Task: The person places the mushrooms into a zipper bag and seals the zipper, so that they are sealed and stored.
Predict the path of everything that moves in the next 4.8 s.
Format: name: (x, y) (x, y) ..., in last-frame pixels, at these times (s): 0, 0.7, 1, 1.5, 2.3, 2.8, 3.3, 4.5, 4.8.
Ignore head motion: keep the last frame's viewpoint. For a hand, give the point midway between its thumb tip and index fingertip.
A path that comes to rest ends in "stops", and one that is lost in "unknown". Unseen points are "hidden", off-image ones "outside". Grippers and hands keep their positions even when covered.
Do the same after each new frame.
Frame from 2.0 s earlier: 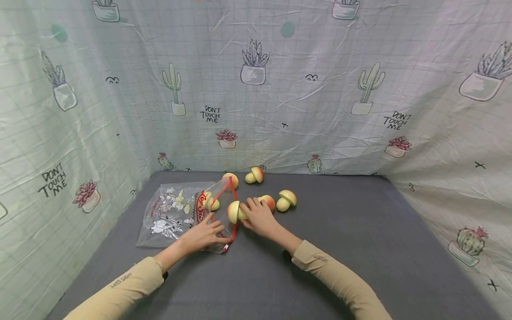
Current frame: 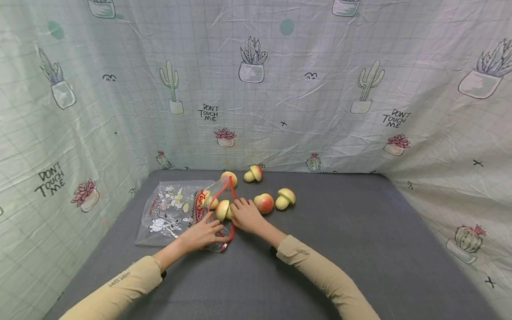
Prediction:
yellow and red toy mushroom: (225, 210) (224, 210) (223, 209) (221, 208) (218, 205) (217, 205) (215, 203) (211, 203) (210, 203)
right hand: (230, 215) (231, 223) (230, 221) (226, 219) (222, 218) stops

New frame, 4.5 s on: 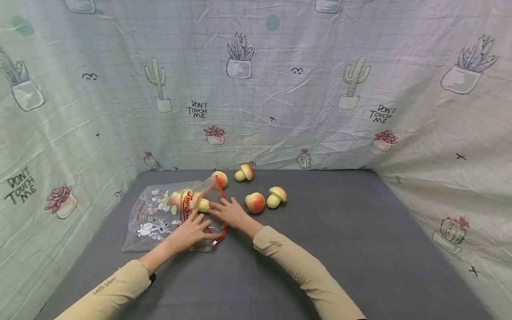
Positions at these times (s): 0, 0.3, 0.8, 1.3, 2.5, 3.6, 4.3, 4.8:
right hand: (210, 220) (212, 220) (212, 220) (214, 221) (244, 210) (264, 198) stops

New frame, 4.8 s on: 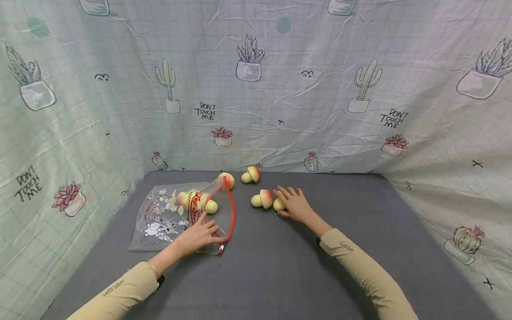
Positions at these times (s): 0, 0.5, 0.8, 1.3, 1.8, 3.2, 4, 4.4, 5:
yellow and red toy mushroom: (282, 201) (282, 201) (283, 202) (284, 204) (283, 205) (275, 208) (267, 211) (259, 213) (245, 216)
right hand: (274, 202) (276, 206) (277, 207) (279, 207) (279, 208) (267, 213) (261, 218) (258, 219) (248, 221)

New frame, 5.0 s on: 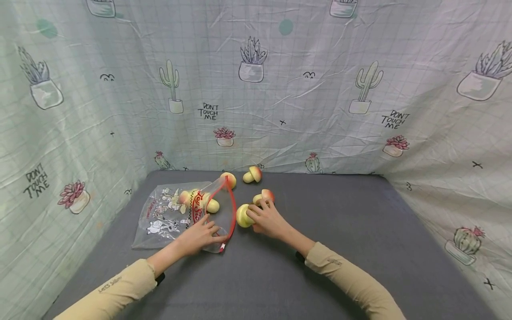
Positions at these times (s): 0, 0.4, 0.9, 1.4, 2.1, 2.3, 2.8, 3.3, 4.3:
yellow and red toy mushroom: (246, 215) (236, 215) (232, 213) (228, 213) (223, 211) (222, 212) (224, 212) (223, 213) (220, 210)
left hand: (214, 241) (218, 249) stops
right hand: (249, 220) (240, 219) (236, 218) (232, 218) (226, 216) (225, 217) (228, 217) (232, 226) (228, 223)

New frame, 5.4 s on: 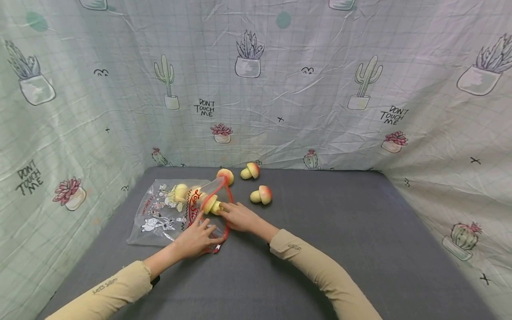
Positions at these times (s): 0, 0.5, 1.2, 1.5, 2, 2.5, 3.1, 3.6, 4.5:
left hand: (217, 247) (217, 246) (212, 240) (210, 236) (208, 237) stops
right hand: (219, 218) (217, 220) (217, 219) (216, 219) (216, 219) (217, 218) (224, 218) (233, 211) (251, 199)

